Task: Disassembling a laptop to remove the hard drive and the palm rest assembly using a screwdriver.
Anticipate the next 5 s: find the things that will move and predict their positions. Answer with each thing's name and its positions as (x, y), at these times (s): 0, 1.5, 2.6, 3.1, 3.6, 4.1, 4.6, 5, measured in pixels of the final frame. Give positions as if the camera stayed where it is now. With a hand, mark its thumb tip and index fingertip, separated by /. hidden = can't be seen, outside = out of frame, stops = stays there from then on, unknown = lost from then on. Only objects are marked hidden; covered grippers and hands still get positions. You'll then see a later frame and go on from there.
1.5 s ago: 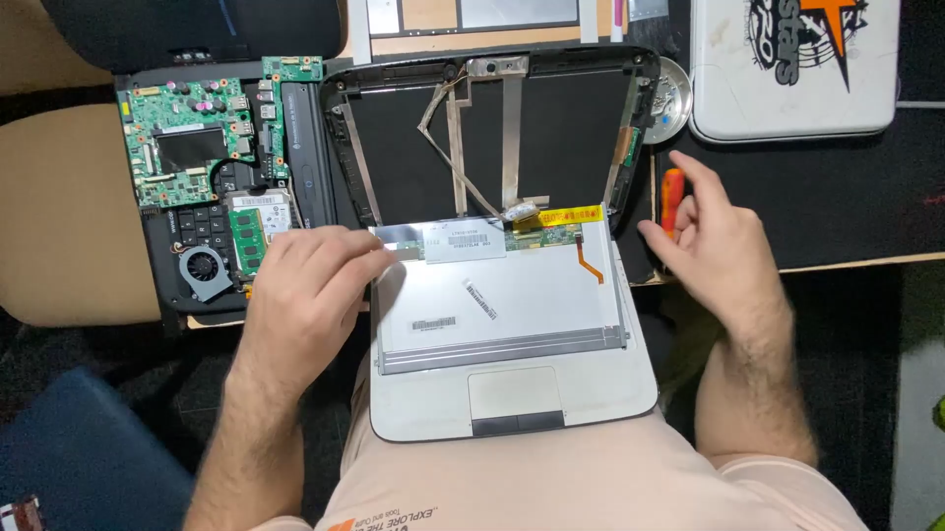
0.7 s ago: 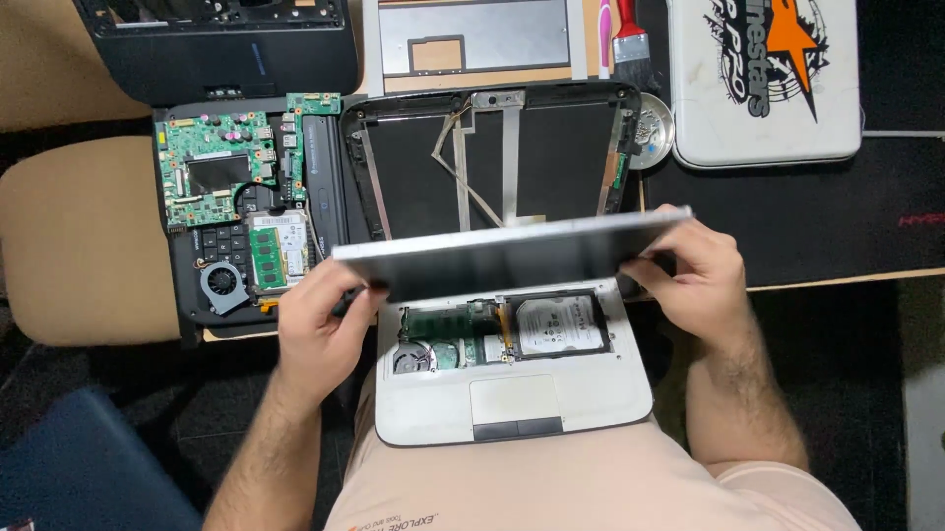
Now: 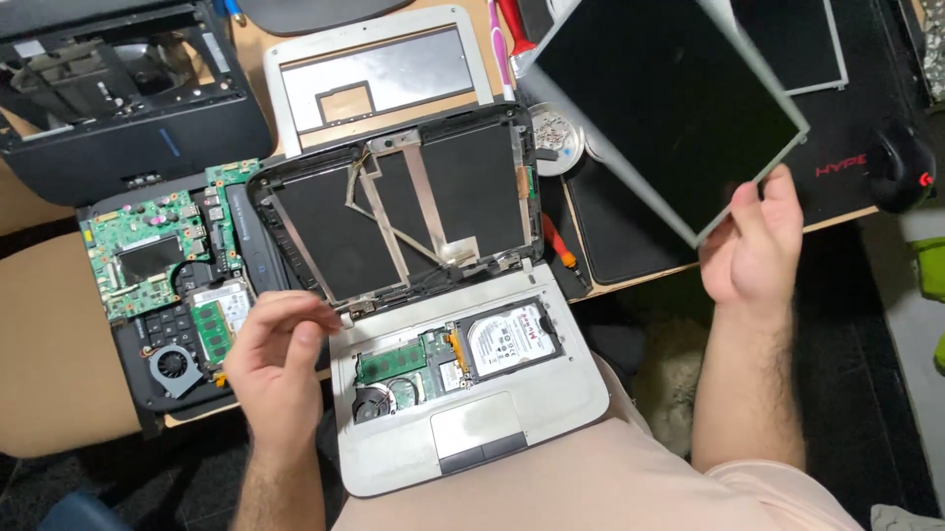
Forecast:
orange-handled screwdriver: (563, 251) (563, 251) (563, 251) (563, 251) (546, 243) (533, 237) (566, 243) (572, 207)
silver-edged LCD panel: (664, 96) (551, 85) stops
partly disassembled white laptop: (440, 299) (439, 308) (429, 248) (417, 244) (415, 230) stops
left hand: (312, 318)/(318, 304) (322, 336)/(289, 283) (419, 296)/(347, 240) (431, 295)/(349, 221) (408, 271)/(335, 203) (382, 306)/(326, 258) (404, 315)/(336, 258) (410, 314)/(337, 256)
right hand: (741, 182)/(745, 153) (554, 269)/(549, 220) (458, 268)/(467, 214) (424, 311)/(439, 203) (439, 265)/(462, 174) (535, 237)/(551, 228) (578, 225)/(578, 211) (582, 203)/(597, 180)

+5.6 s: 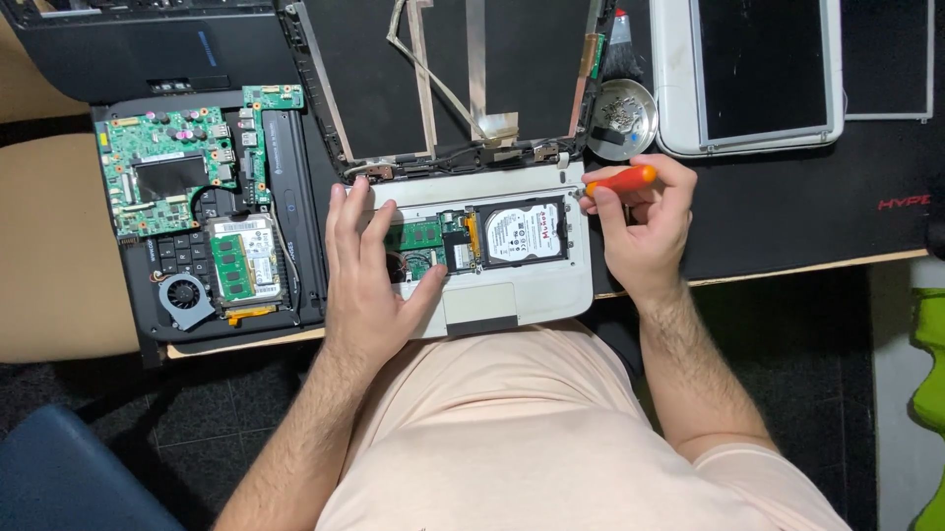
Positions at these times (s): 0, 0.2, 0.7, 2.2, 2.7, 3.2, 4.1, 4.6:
orange-handled screwdriver: (614, 183) (608, 183) (594, 181) (604, 170) (607, 169) (600, 178) (597, 169) (595, 168)
right hand: (600, 185)/(638, 161) (585, 185)/(633, 163) (600, 179)/(610, 163) (633, 153)/(610, 150) (642, 152)/(620, 137) (620, 159)/(610, 153) (629, 155)/(599, 132) (603, 161)/(596, 149)

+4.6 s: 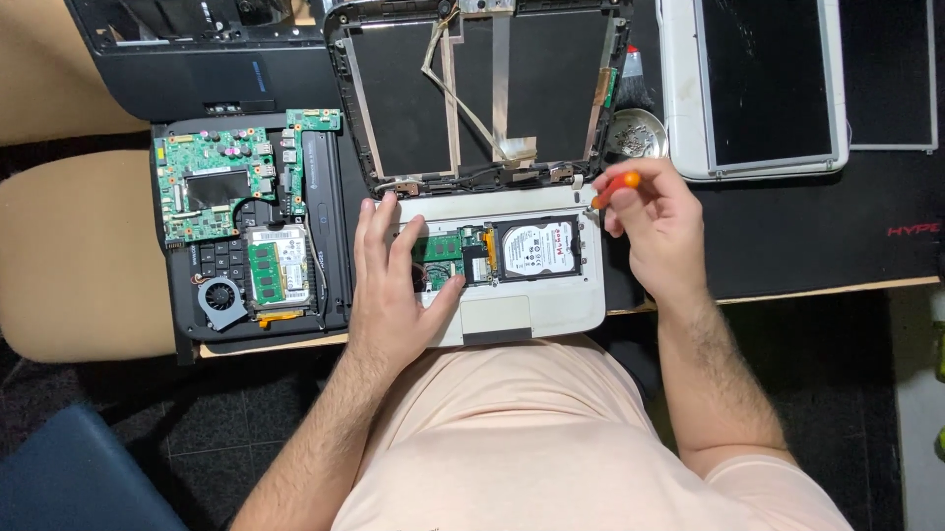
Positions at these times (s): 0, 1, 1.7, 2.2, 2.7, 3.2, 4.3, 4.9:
orange-handled screwdriver: (613, 190) (704, 118) (715, 171) (660, 217) (636, 258) (622, 271) stops
right hand: (620, 184)/(614, 173) (665, 117)/(682, 112) (688, 167)/(700, 162) (626, 228)/(693, 178) (613, 265)/(665, 231) (596, 271)/(635, 251) (630, 302)/(647, 269) (645, 271)/(620, 272)

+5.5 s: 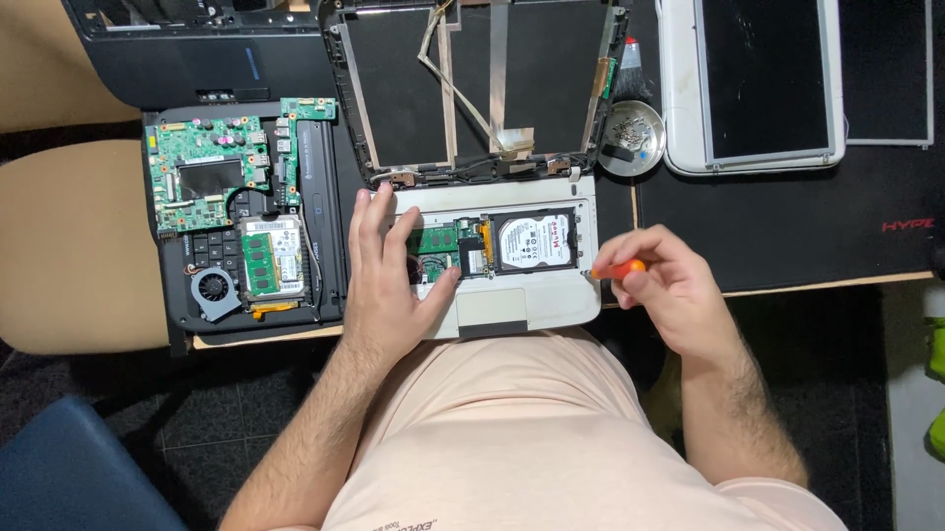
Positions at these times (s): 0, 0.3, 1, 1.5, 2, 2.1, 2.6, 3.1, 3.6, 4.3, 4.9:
orange-handled screwdriver: (617, 270) (617, 271) (615, 266) (613, 261) (612, 263) (612, 252) (635, 247) (701, 123) (744, 112) (624, 196) (516, 268)
left hand: (453, 268)/(418, 209) (452, 268)/(417, 209) (453, 268)/(418, 209) (452, 268)/(417, 209) (452, 269)/(417, 210) (452, 268)/(417, 209) (453, 269)/(418, 210) (451, 267)/(417, 211) (453, 266)/(418, 210) (449, 263)/(418, 209) (435, 256)/(419, 213)
right hand: (626, 272)/(619, 261) (621, 280)/(623, 259) (621, 270)/(617, 251) (639, 261)/(602, 235) (604, 271)/(612, 246) (630, 250)/(604, 232) (629, 246)/(636, 224) (667, 117)/(667, 111) (713, 102)/(717, 101) (590, 218)/(644, 156) (500, 275)/(518, 243)

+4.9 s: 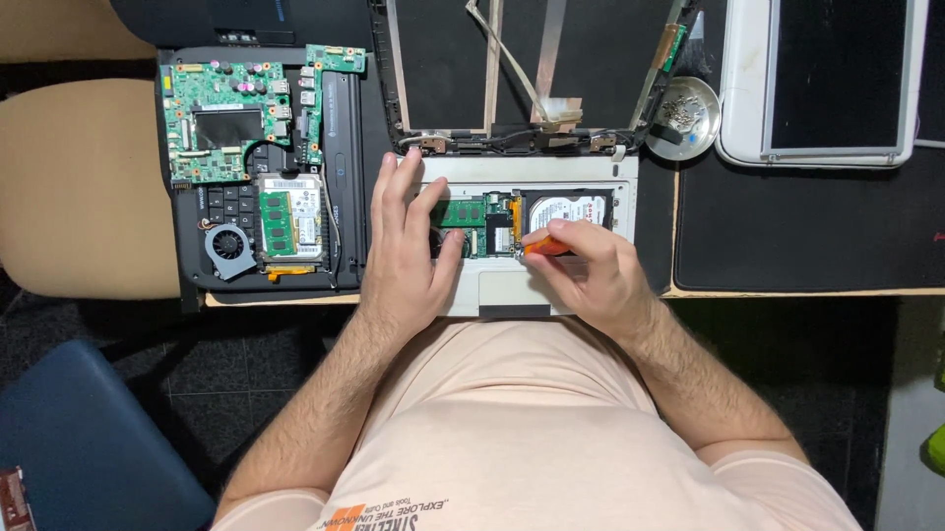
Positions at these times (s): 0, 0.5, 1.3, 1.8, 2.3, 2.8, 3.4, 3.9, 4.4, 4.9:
orange-handled screwdriver: (543, 246) (537, 265) (536, 275) (540, 261) (538, 250) (535, 254) (528, 247) (534, 255) (535, 241) (556, 234)
right hand: (525, 253)/(549, 221) (516, 277)/(538, 258) (522, 297)/(537, 261) (524, 274)/(527, 252) (552, 243)/(519, 256) (522, 278)/(526, 238) (542, 243)/(502, 238) (517, 271)/(527, 245) (543, 241)/(507, 219) (550, 244)/(544, 217)

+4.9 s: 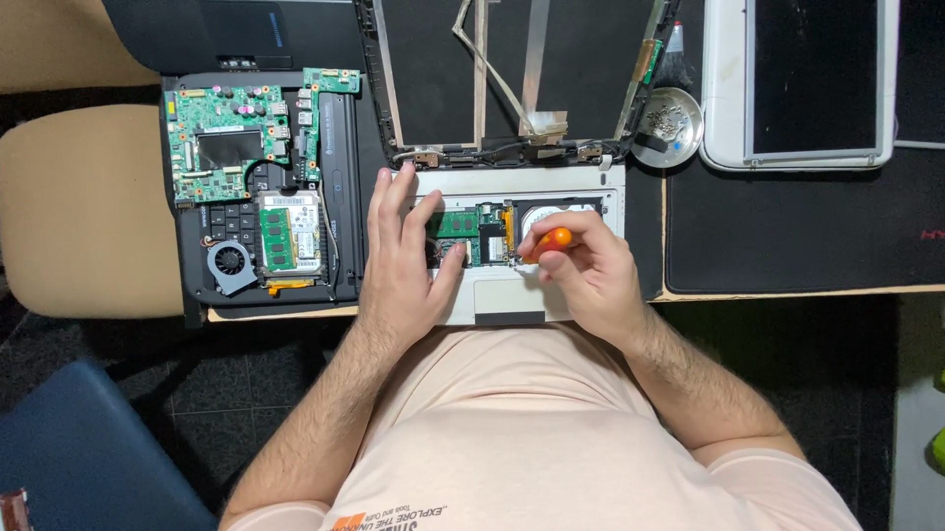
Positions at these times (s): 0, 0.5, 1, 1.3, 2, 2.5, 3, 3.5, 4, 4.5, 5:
orange-handled screwdriver: (548, 245) (762, 122) (761, 99) (776, 124) (703, 251) (701, 244) (645, 230) (515, 211) (431, 180) (423, 185) (399, 195)
left hand: (458, 244)/(440, 194) (456, 244)/(438, 196) (456, 242)/(437, 195) (455, 243)/(437, 197) (378, 296)/(412, 176) (428, 287)/(404, 279) (420, 294)/(409, 276) stops
right hand: (542, 255)/(536, 229) (720, 116)/(761, 99) (719, 87)/(735, 93) (733, 107)/(746, 112) (686, 243)/(663, 232) (673, 235)/(674, 224) (628, 231)/(681, 199) (511, 220)/(539, 194) (423, 193)/(420, 156) (420, 193)/(414, 159) (390, 203)/(375, 192)

